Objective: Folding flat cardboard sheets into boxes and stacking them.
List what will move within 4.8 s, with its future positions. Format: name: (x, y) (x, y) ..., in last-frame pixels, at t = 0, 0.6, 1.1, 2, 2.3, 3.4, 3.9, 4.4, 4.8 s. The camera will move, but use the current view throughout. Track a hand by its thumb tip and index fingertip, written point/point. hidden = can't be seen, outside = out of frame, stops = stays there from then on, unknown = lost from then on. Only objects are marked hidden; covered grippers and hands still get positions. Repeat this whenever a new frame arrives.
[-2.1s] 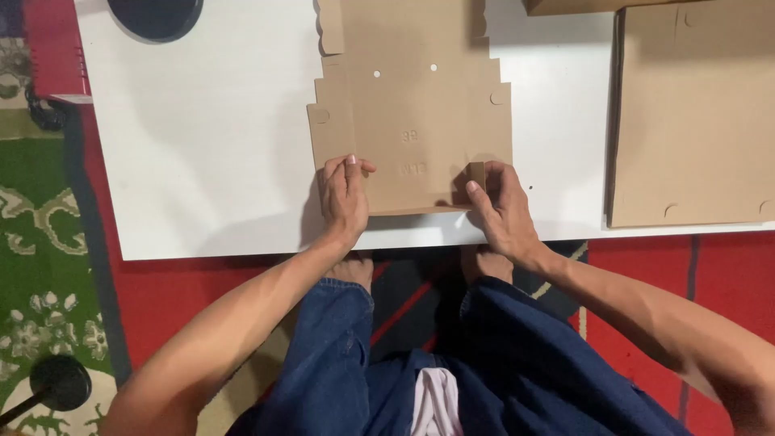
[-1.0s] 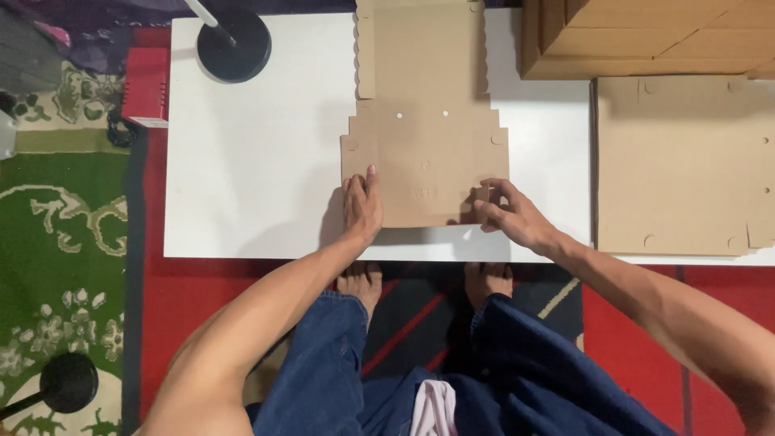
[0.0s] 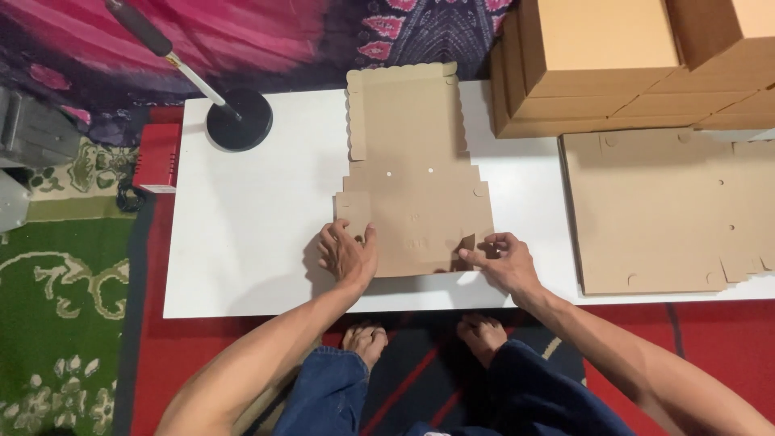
left hand: (369, 227)/(349, 225) (365, 229)/(345, 225) (379, 230)/(361, 216) (443, 276)/(442, 263) (437, 272)/(430, 268) (435, 274)/(435, 274) (440, 275)/(439, 275) stops
right hand: (460, 252)/(488, 244) (462, 257)/(487, 243) (451, 264)/(472, 253) (442, 265)/(453, 267) (450, 276)/(455, 267) (443, 281)/(455, 269) (441, 280)/(455, 271) stops

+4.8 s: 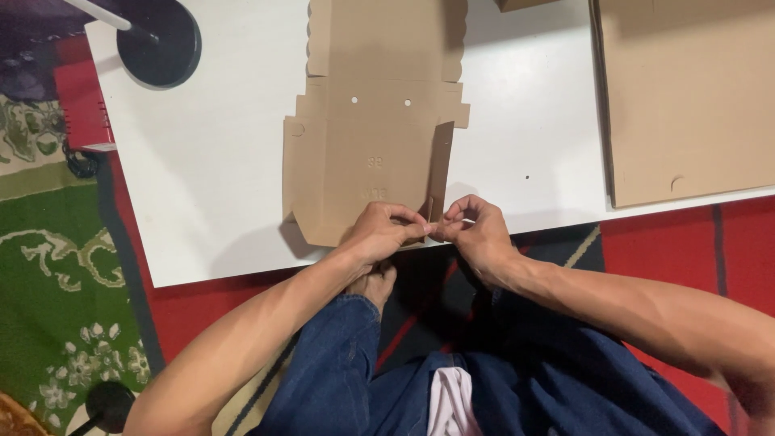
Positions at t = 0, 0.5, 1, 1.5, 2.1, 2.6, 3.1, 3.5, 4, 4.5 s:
left hand: (425, 231)/(425, 225) (422, 238)/(425, 227) (424, 235)/(423, 228) (422, 233)/(425, 229) (428, 232)/(429, 229) (430, 230)/(431, 227) (429, 229)/(431, 224) (433, 228)/(433, 220) (427, 227)/(436, 215) (378, 200)/(378, 196)
right hand: (425, 230)/(445, 218) (444, 238)/(450, 222) (442, 236)/(447, 223) (442, 237)/(445, 224) (437, 236)/(441, 225) (441, 238)/(444, 222) (434, 239)/(441, 224) (434, 237)/(440, 225) (434, 240)/(443, 229) (461, 220)/(464, 216)

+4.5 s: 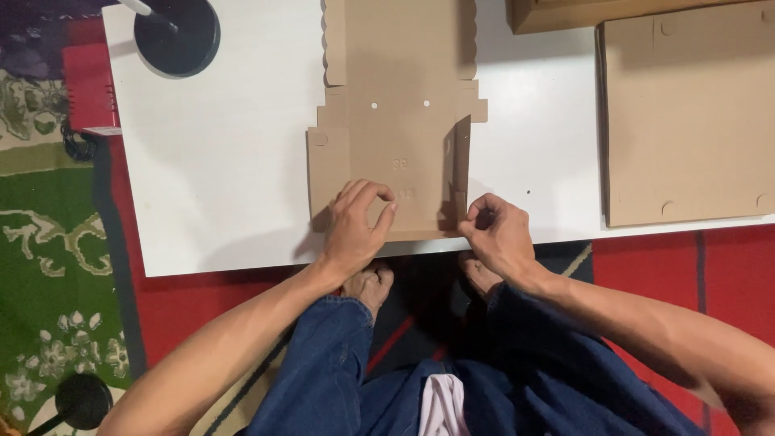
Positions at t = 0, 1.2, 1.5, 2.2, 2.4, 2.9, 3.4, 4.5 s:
brown cardboard box blank with scalloped lid: (401, 107) (387, 97) (374, 100) stops
left hand: (392, 203)/(392, 200) (356, 220)/(356, 216) (355, 225)/(356, 222) (366, 231)/(368, 229) (368, 231)/(369, 230) (362, 228)/(367, 230) (365, 229)/(369, 228) (382, 224)/(381, 218)
right hand: (468, 230)/(470, 226) (369, 238)/(378, 222) (379, 231)/(383, 210) (385, 218)/(385, 213) (388, 215)/(386, 214) (380, 266)/(387, 211) (392, 243)/(391, 230) (385, 234)/(385, 228)

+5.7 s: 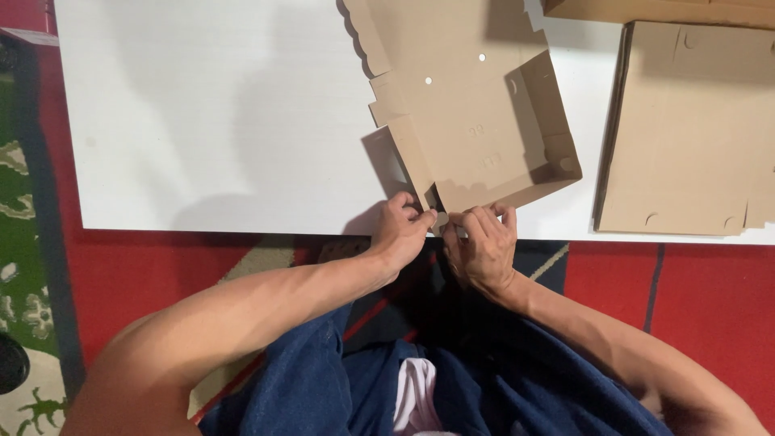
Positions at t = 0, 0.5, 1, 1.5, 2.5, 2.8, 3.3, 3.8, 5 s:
left hand: (433, 213)/(425, 205) (433, 213)/(424, 207) (438, 212)/(429, 204) (439, 210)/(432, 202) (443, 218)/(433, 207) (445, 220)/(435, 208) (450, 213)/(437, 215) (448, 214)/(436, 215) (444, 216)/(434, 214)
right hand: (449, 217)/(450, 218) (449, 216)/(453, 220) (450, 217)/(452, 217) (450, 223)/(453, 216) (463, 223)/(454, 216) stops

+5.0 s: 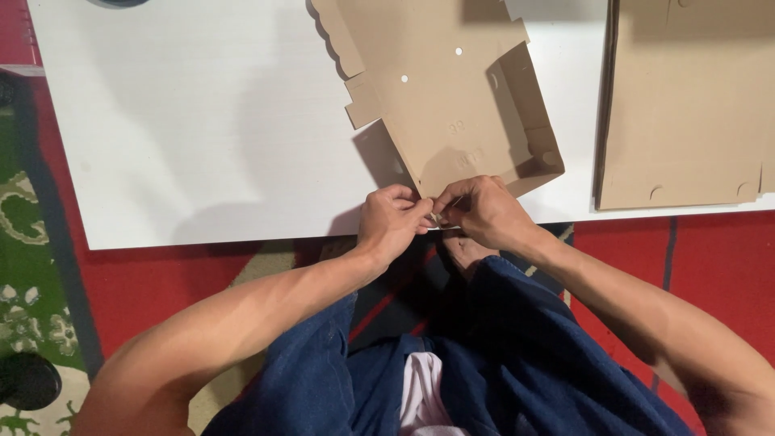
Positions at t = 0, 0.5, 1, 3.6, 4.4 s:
brown cardboard box blank with scalloped lid: (432, 68) (435, 71) (437, 72) (416, 91) (419, 88)
left hand: (430, 205)/(422, 203) (431, 207)/(424, 205) (431, 207)/(425, 204) (397, 227)/(377, 206) (374, 152)/(330, 117)

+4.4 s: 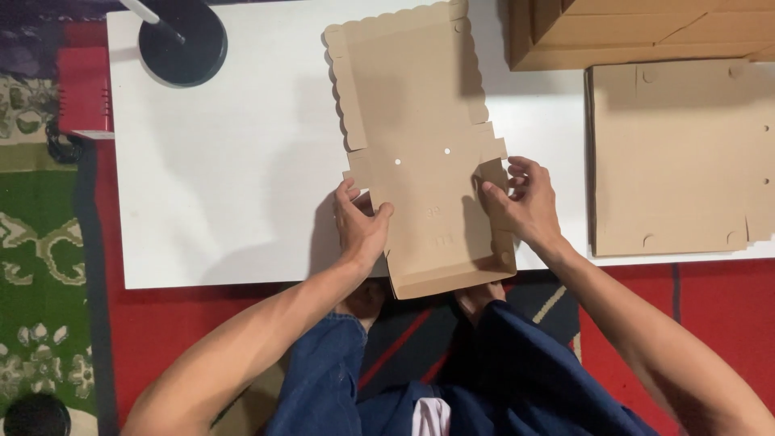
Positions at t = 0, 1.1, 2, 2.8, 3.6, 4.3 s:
brown cardboard box blank with scalloped lid: (423, 159) (429, 167) (428, 169) (428, 167) (431, 173) (430, 175)
left hand: (386, 210)/(350, 183) (376, 210)/(342, 171) (369, 208)/(369, 153) (371, 205)/(380, 159) (380, 200)/(371, 188) (388, 192)/(365, 167)
right hand: (485, 186)/(514, 162) (496, 218)/(510, 160) (493, 223)/(492, 157) (492, 217)/(488, 162) (471, 205)/(486, 184) (464, 202)/(486, 194)

